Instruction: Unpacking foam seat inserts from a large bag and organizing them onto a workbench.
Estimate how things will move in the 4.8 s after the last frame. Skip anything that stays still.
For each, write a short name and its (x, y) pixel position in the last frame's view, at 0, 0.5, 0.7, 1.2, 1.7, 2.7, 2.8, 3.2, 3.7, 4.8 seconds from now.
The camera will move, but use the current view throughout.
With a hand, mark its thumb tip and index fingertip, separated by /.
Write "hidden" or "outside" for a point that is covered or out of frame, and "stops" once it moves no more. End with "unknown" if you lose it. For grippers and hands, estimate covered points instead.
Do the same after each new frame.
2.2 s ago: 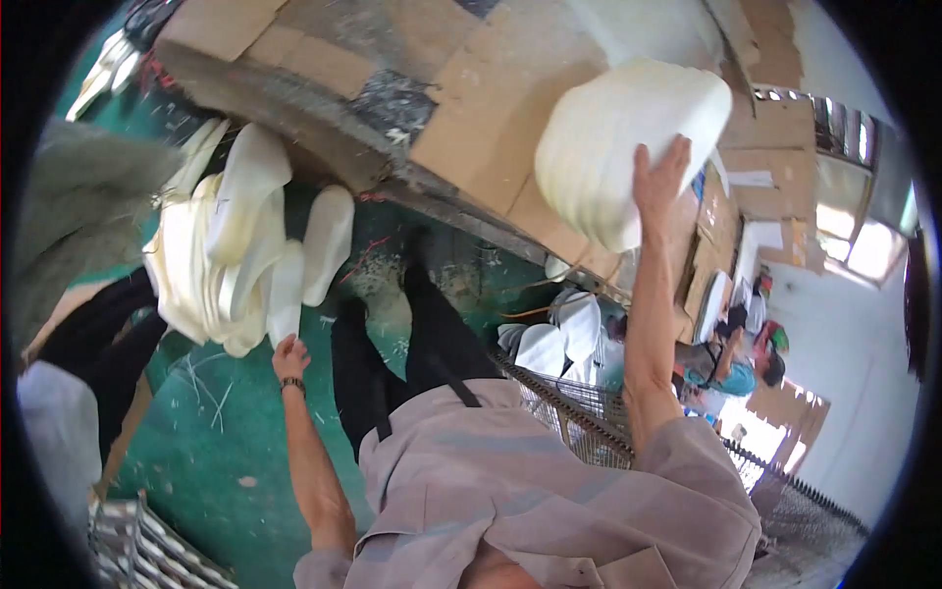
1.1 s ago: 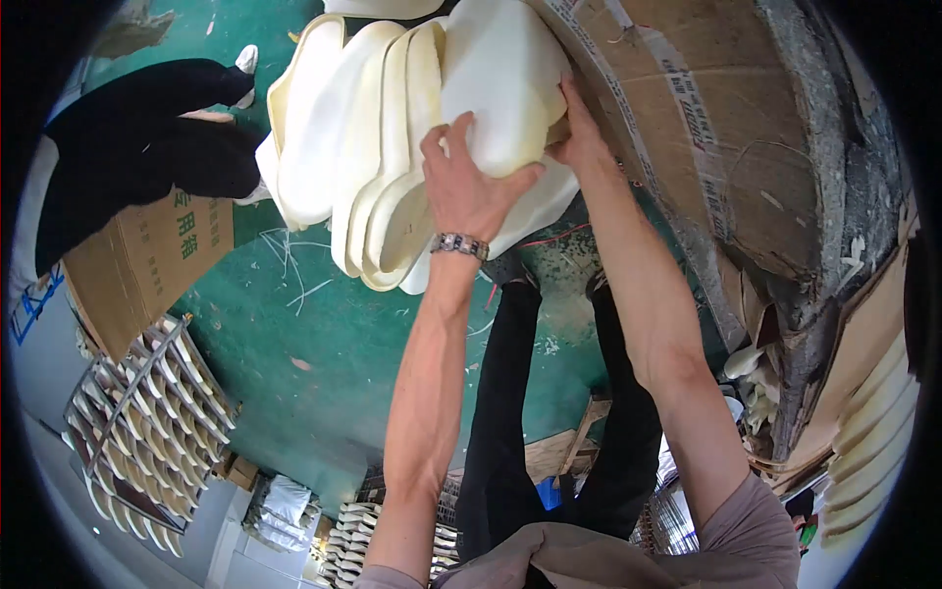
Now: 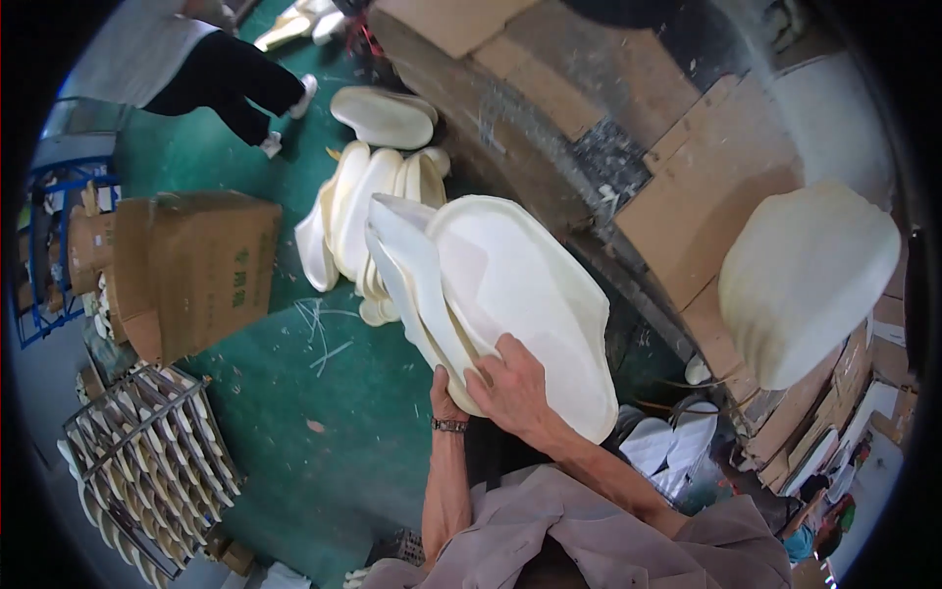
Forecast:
tall stack of cream foam inserts: (810, 280) (810, 280) (810, 280) (810, 280) (810, 280) (810, 280) (810, 280) (812, 274) (812, 274) (828, 277)
bunch of nested cream foam inserts: (493, 302) (579, 193) (694, 237) (720, 191) (751, 249) (749, 208) (714, 179) (712, 154) (764, 159) (764, 159)
left hand: (439, 367)/(457, 344) (470, 299)/(499, 246) (537, 295)/(568, 238) (609, 321)/(640, 263) (670, 301)/(731, 280) (791, 212)/(797, 93) (755, 151)/(742, 74) (763, 77)/(744, 71) (817, 252)/(816, 197) (840, 330)/(831, 253)
right hand: (474, 372)/(484, 364) (740, 470)/(763, 483) unknown

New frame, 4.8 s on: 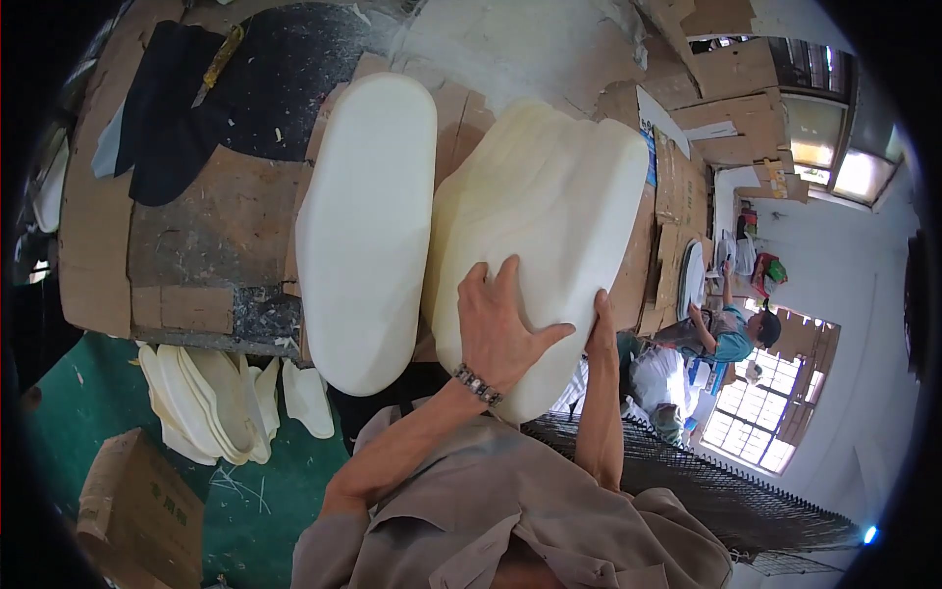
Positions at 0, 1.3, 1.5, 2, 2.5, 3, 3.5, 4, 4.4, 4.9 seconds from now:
bunch of nested cream foam inserts: (365, 233) (358, 259) (400, 252) (397, 260) (429, 267) (369, 275) (370, 338) (370, 338) (348, 277) (331, 222)
cream foam seat insert: (231, 401) (231, 401) (231, 401) (231, 401) (213, 390) (174, 473) (213, 495) (416, 356) (379, 277) (399, 261)
left hand: (560, 329)/(508, 258) (351, 297)/(309, 243) (383, 276)/(318, 229) (282, 411)/(272, 413) (202, 410)/(200, 410) (192, 518)/(190, 522) (126, 505)/(118, 506) (226, 468)/(209, 441) (347, 356)/(299, 294) (315, 287)/(308, 253)
right hand: (598, 292)/(582, 274) (398, 282)/(428, 244) (436, 263)/(452, 229) (466, 247)/(475, 227) (481, 250)/(494, 228) (418, 260)/(440, 223) (340, 439)/(328, 395) (482, 395)/(441, 322) (428, 340)/(476, 264) (429, 323)/(450, 275)

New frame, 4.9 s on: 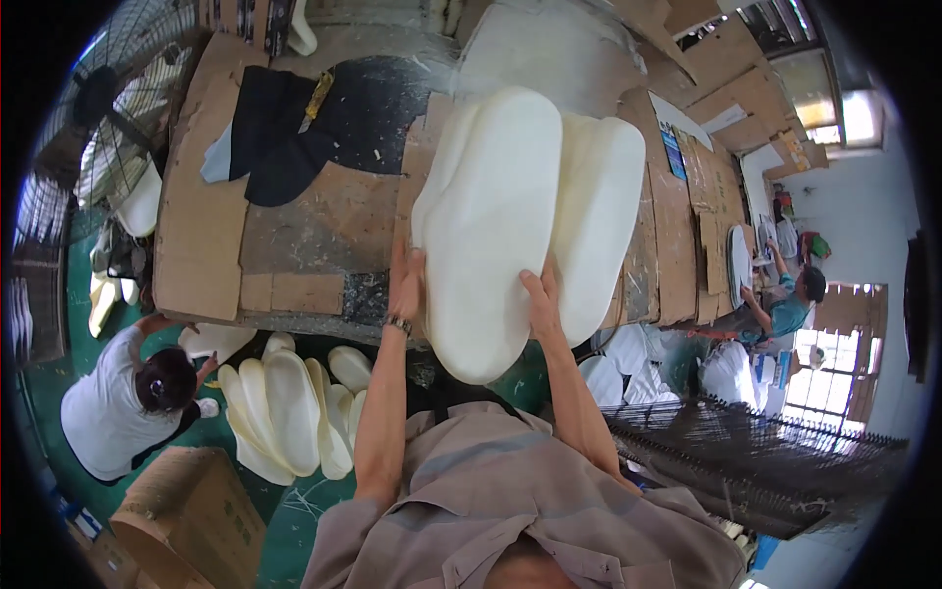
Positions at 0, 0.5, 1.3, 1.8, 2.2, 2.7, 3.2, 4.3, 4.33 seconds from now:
bunch of nested cream foam inserts: (439, 206) (455, 208) (490, 231) (458, 204) (485, 247) stops
cream foam seat insert: (493, 233) (508, 238) (513, 222) (464, 214) (547, 201) (547, 201) (547, 201) (489, 227) (489, 228)
metal spray gun with green collar: hidden hidden hidden (644, 186) (644, 186) (644, 186) (628, 185) (673, 419) (674, 424)
left hand: (428, 256)/(415, 239) (452, 285)/(421, 260) (479, 280)/(432, 229) (452, 275)/(400, 244) (577, 310)/(547, 262) (599, 291)/(559, 247) (600, 290)/(559, 245) (466, 323)/(421, 288) (466, 322)/(421, 289)
right hand: (522, 274)/(532, 242) (550, 295)/(549, 271) (625, 275)/(633, 267) (605, 213)/(623, 208) (592, 224)/(566, 226) (613, 229)/(589, 228) (590, 198)/(600, 192) (640, 437)/(653, 416) (638, 439)/(656, 413)

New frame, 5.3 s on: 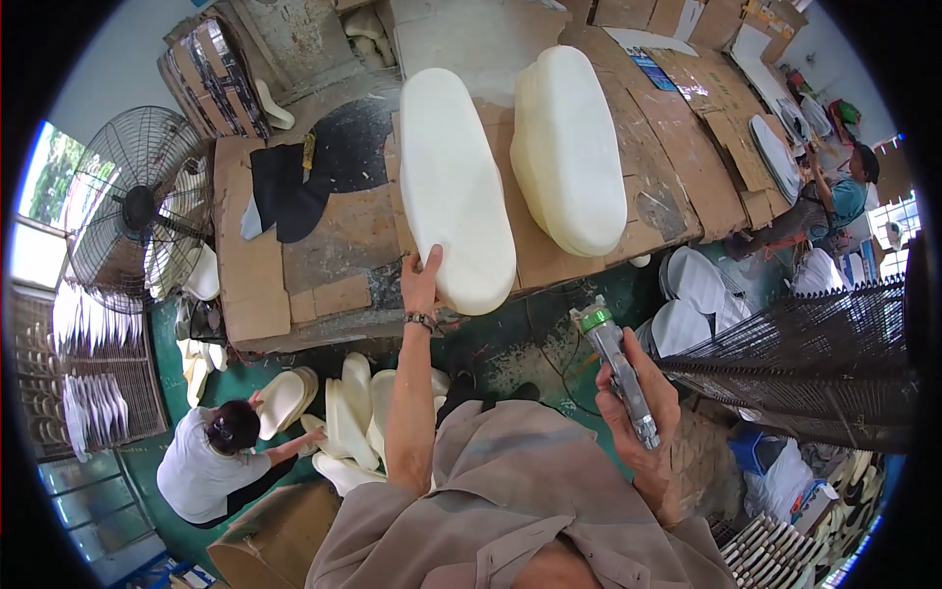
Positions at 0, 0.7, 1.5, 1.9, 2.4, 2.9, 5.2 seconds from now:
cream foam seat insert: (456, 188) (452, 192) (453, 196) (452, 200) (458, 207) (460, 216) (247, 188)
metal spray gun with green collar: (615, 368) (618, 367) (666, 409) (677, 436) (682, 457) (683, 472) (506, 237)
left hand: (434, 248)/(424, 253) (437, 296)/(442, 294) (427, 298)/(436, 293) (428, 300)/(431, 291) (433, 303)/(434, 292) (433, 304)/(433, 293) (263, 239)/(269, 237)
right hand: (598, 395)/(627, 330) (596, 405)/(626, 340) (630, 440)/(658, 389) (643, 456)/(667, 410) (651, 472)/(667, 430) (658, 488)/(667, 447) (567, 327)/(574, 273)

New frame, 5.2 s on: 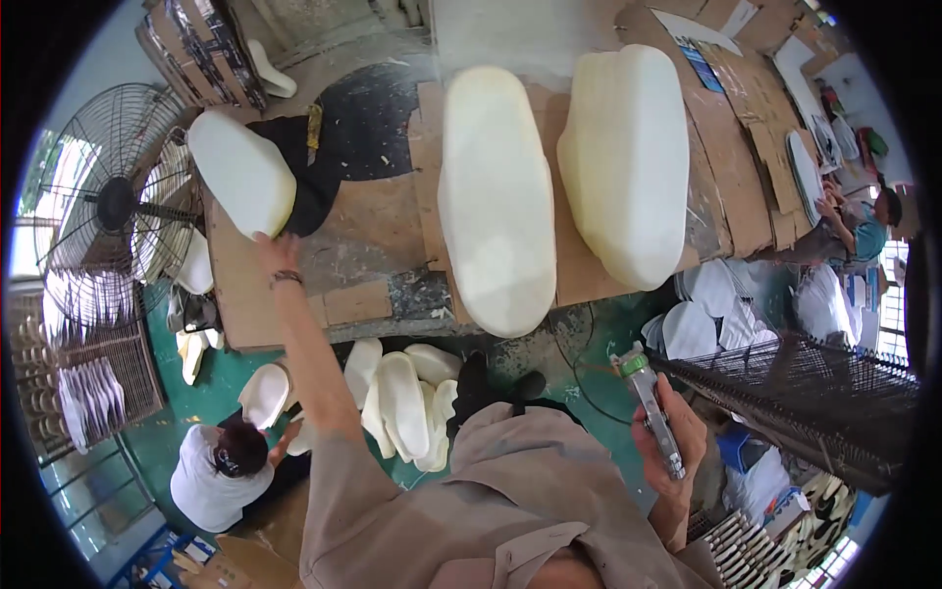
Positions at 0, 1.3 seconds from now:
cream foam seat insert: (241, 174) (266, 237)
metal spray gun with green collar: (649, 405) (686, 462)
left hand: (262, 231)/(270, 225) (461, 309)/(466, 297)
right hand: (643, 423)/(662, 374) (664, 478)/(696, 434)

